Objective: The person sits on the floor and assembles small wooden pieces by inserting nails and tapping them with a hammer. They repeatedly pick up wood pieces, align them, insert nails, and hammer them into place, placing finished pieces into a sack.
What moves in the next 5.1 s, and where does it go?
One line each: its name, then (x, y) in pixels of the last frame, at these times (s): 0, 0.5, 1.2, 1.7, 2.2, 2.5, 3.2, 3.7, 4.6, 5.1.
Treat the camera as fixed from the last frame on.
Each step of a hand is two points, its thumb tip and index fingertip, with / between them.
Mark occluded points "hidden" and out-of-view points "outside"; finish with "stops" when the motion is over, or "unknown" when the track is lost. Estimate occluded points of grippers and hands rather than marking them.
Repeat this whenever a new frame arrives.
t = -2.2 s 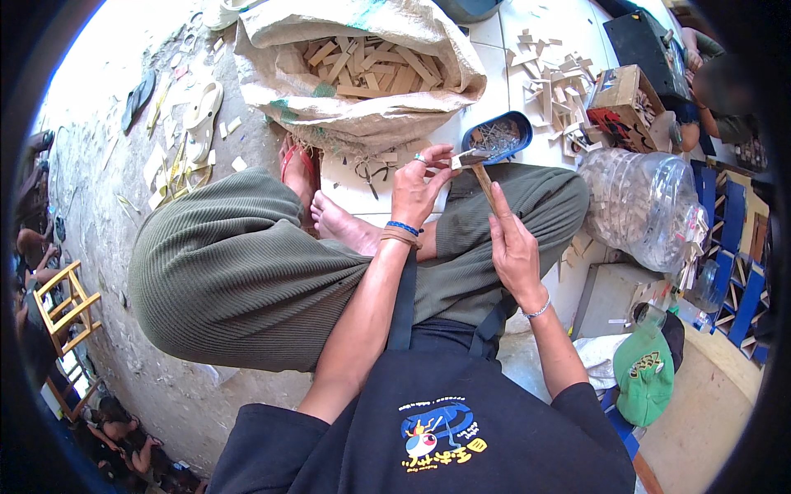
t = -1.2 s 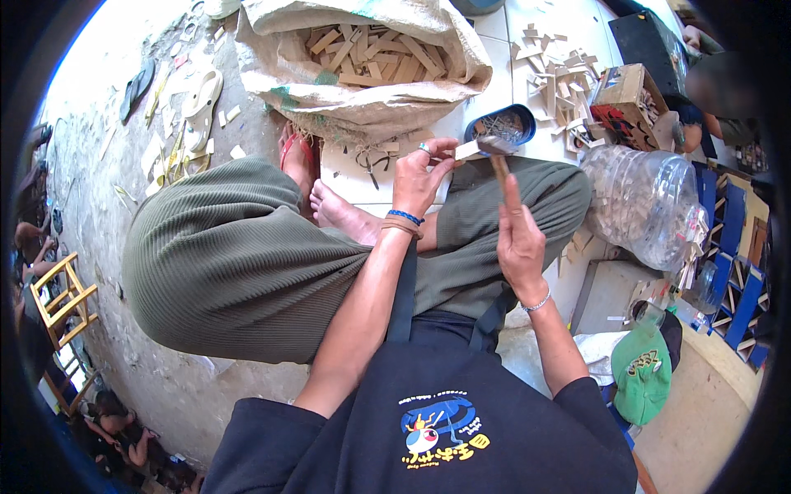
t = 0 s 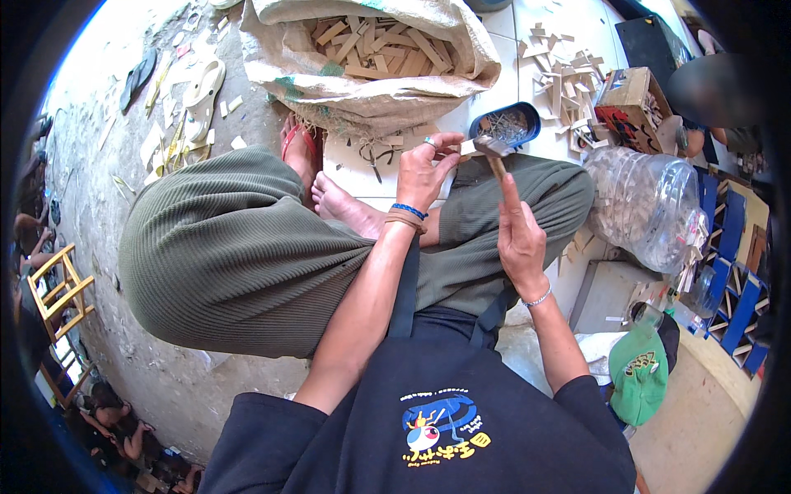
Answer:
wooden-handled hammer: (502, 177) (491, 177) (561, 155) (604, 154) (643, 161) (643, 158) (580, 158) (546, 177) (506, 257) (508, 261)
T-shaped wooden assembly: (468, 148) (470, 146) (490, 142) (532, 155) (556, 195) (555, 193) (498, 138) hidden hidden hidden
left hand: (460, 157)/(460, 138) (461, 157)/(460, 137) (480, 148)/(481, 125) (511, 163)/(524, 131) (535, 209)/(570, 172) (536, 209)/(571, 172) (480, 151)/(485, 125) (598, 57)/(564, 24) (381, 59)/(375, 48) (361, 81)/(367, 71)
right hand: (502, 212)/(504, 175) (499, 211)/(497, 175) (536, 157)/(552, 134) (564, 155)/(543, 146) (580, 186)/(563, 180) (578, 183)/(562, 179) (549, 166)/(534, 162) (508, 178)/(515, 186) (500, 271)/(510, 258) (463, 204)/(467, 182)

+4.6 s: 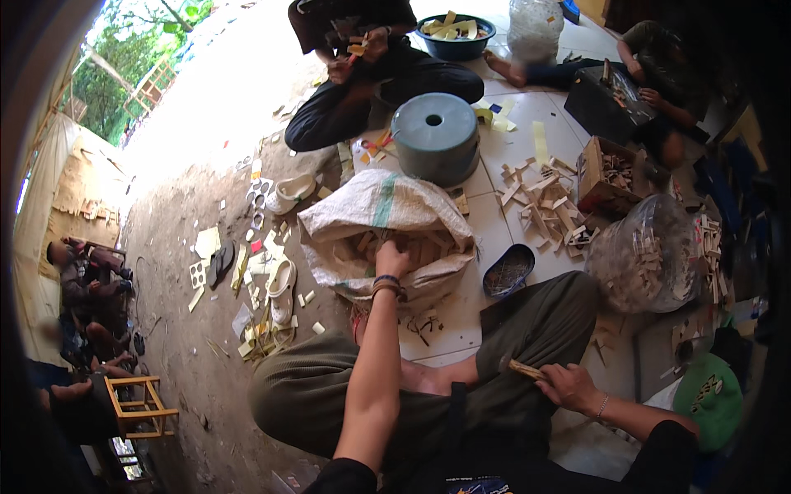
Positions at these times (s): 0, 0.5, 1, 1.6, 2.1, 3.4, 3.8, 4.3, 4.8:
long wooden strip: hidden hidden hidden (431, 256) (434, 295) (478, 328) (470, 324) (444, 278) (452, 306)
left hand: (407, 249)/(401, 240) (399, 269)/(402, 259) (405, 264)/(401, 258) (428, 242)/(426, 234) (438, 309)/(433, 277) (496, 350)/(485, 323) (487, 341)/(475, 318) (439, 290)/(427, 269) (434, 295)/(440, 283)
right hand: (538, 384)/(543, 371) (483, 345)/(479, 328) (448, 243)/(446, 235) (439, 280)/(436, 270) (449, 320)/(439, 297) (498, 286)/(498, 271) (425, 254)/(422, 245) (451, 291)/(446, 273) (451, 305)/(447, 296)

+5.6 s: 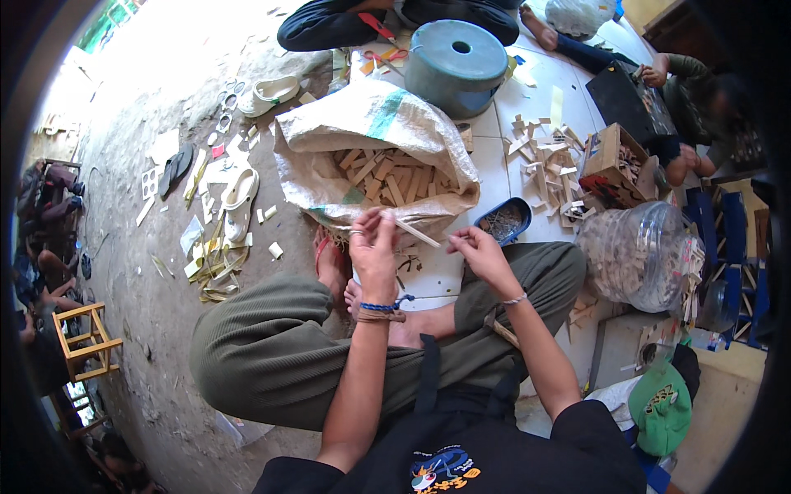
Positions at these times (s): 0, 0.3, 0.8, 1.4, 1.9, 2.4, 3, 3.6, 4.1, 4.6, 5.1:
long wooden strip: (415, 232) (405, 240) (432, 240) (467, 260) stops
short wooden piece: hidden hidden (460, 248) (480, 255) (472, 258) (471, 258) (471, 258) (471, 258) (472, 258) (471, 258) (479, 262)
left hand: (390, 217)/(384, 210) (397, 221)/(386, 211) (432, 240)/(424, 224) (466, 266)/(462, 252) stops
right hand: (449, 239)/(448, 238) (439, 248)/(444, 234) (465, 254)/(462, 248) (483, 254)/(484, 247) (480, 253)/(482, 254) (479, 254)/(481, 256) (481, 255)/(481, 257) (480, 254)/(482, 257) (480, 254)/(482, 256) (479, 255)/(481, 257) (495, 233)/(497, 227)

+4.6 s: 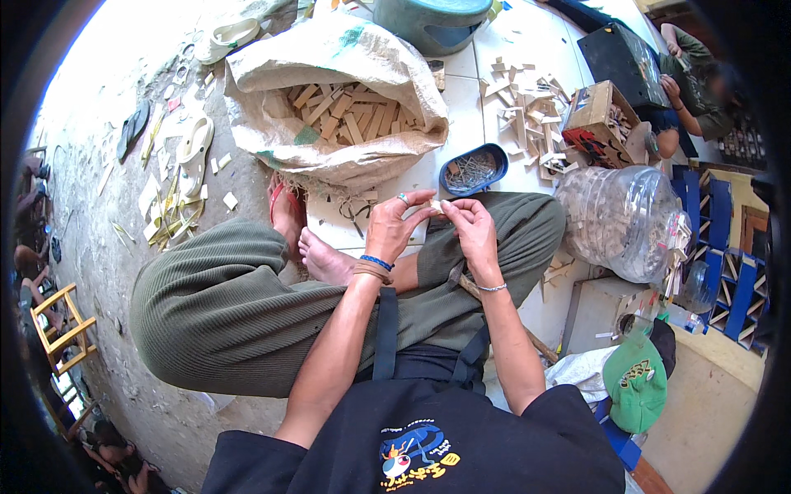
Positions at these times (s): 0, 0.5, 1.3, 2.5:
right hand: (446, 202)/(449, 204) (466, 179)/(469, 172) (473, 172)/(478, 169) (475, 176)/(476, 164)

